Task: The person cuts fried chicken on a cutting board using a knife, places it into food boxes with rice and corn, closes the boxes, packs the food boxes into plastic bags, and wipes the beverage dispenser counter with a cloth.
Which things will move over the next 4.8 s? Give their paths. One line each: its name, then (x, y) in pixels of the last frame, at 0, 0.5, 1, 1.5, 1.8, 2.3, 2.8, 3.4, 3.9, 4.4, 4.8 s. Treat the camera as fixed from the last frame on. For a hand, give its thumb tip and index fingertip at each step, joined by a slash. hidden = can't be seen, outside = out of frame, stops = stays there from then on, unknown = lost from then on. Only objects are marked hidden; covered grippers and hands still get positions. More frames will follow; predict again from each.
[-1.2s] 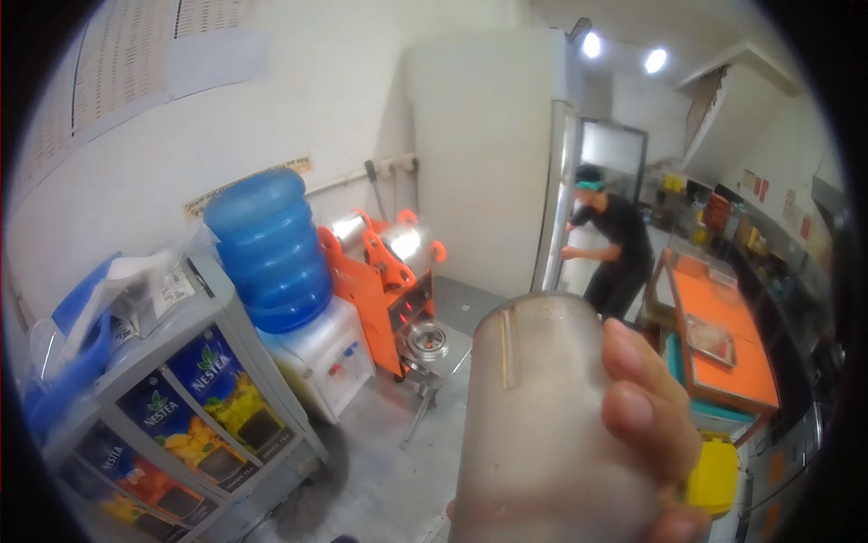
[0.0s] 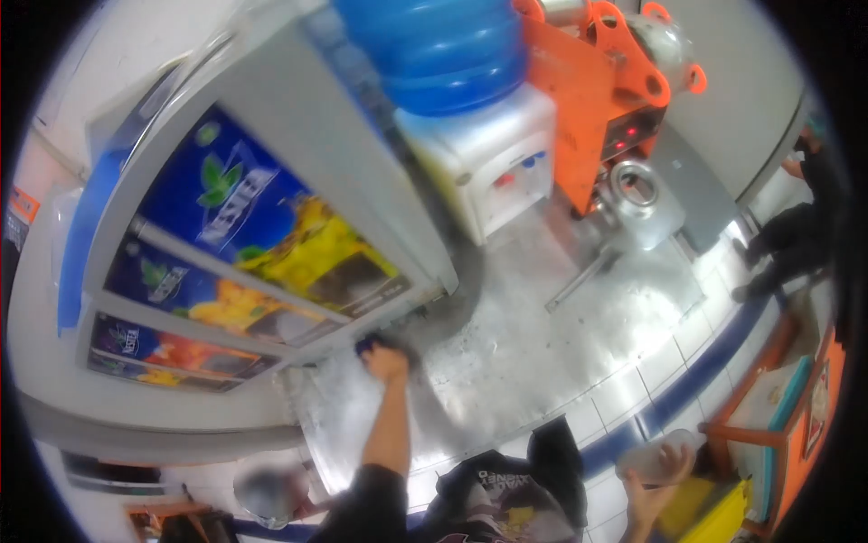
translucent plastic cup: (658, 464) (704, 370) (662, 339) (575, 418) (463, 389) (409, 309) (416, 312) (390, 408) outside hidden hidden
purple cloth: (370, 348) (471, 258) (448, 305) (324, 373) (325, 380) (398, 419) (399, 417) (395, 415) (343, 363) (458, 311) (400, 327)
left hand: (393, 353)/(380, 350) (483, 281)/(474, 268) (448, 334)/(449, 314) (330, 378)/(324, 369) (342, 389)/(336, 384) (407, 432)/(408, 420) (409, 431)/(409, 419) (404, 431)/(406, 418) (366, 360)/(354, 359) (458, 332)/(460, 315) (403, 346)/(402, 339)
right hand: (629, 473)/(685, 444) (686, 381)/(724, 349) (647, 355)/(676, 313) (548, 440)/(600, 390) (447, 422)/(479, 358) (393, 322)/(415, 277) (398, 325)/(426, 281) (387, 419)/(393, 374) unknown

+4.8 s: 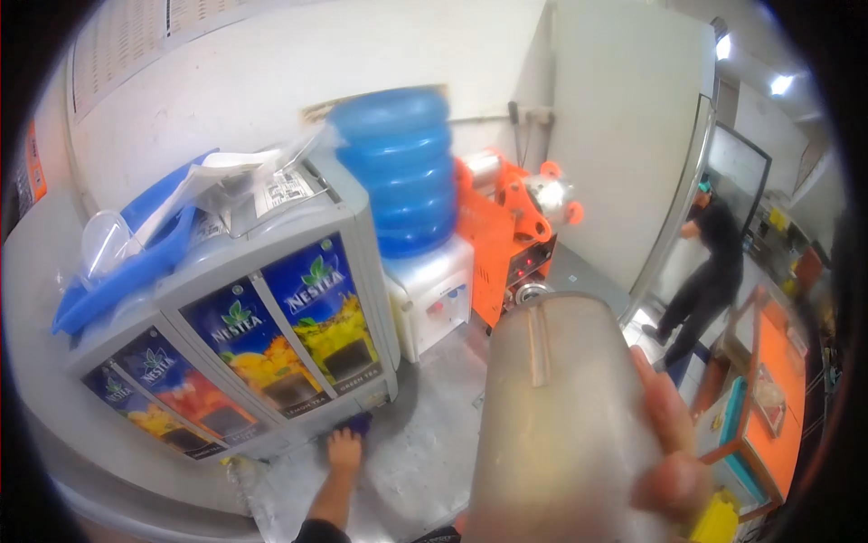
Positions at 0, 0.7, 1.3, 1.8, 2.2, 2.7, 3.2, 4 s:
translucent plastic cup: (564, 421) (578, 420) (565, 431) (534, 431) (421, 477) hidden hidden hidden
purple cloth: (355, 425) (302, 469) (384, 418) (381, 420) (368, 435) hidden hidden hidden
left hand: (357, 442)/(356, 438) (309, 470)/(299, 468) (376, 434)/(370, 428) (364, 447)/(362, 432) outside outside unknown

